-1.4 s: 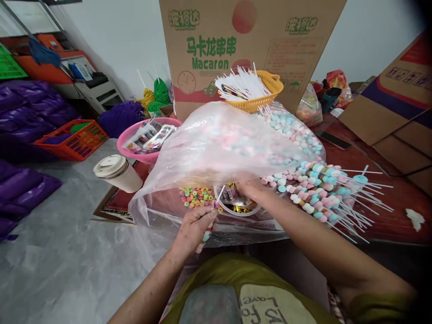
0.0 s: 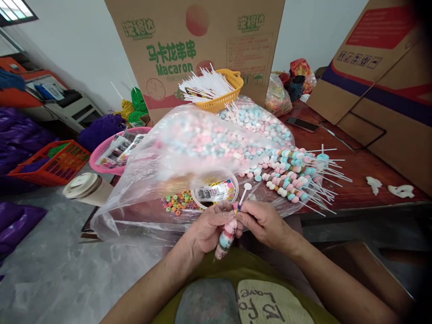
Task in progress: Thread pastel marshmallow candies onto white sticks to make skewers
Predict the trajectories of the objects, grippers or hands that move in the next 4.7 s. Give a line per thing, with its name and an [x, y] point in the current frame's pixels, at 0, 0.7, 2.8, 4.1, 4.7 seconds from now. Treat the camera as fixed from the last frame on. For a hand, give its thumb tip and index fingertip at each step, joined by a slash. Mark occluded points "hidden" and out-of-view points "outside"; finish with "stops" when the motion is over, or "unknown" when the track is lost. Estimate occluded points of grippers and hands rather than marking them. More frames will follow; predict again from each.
wrapped pastel marshmallow skewer: [228, 234] [284, 203] hidden hidden hidden
clear printed candy wrapper: hidden hidden [218, 193] [256, 218] [238, 206]
left hand: [238, 217]/[235, 213] [253, 191]/[281, 205] [223, 188]/[221, 183] [252, 220]/[249, 224] [226, 209]/[233, 210]
right hand: [240, 214]/[243, 225] [275, 219]/[276, 230] [313, 228]/[309, 224] [263, 211]/[269, 227] [304, 191]/[299, 192]

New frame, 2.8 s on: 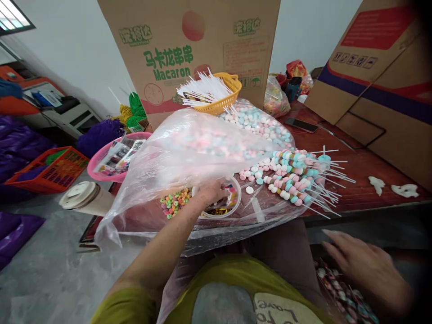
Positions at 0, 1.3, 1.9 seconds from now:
clear printed candy wrapper: [220, 198] [261, 225] [242, 213]
left hand: [225, 192]/[223, 188] [257, 227]/[253, 231] [230, 217]/[237, 217]
right hand: [320, 234]/[315, 229] [268, 217]/[275, 234] [309, 195]/[303, 196]

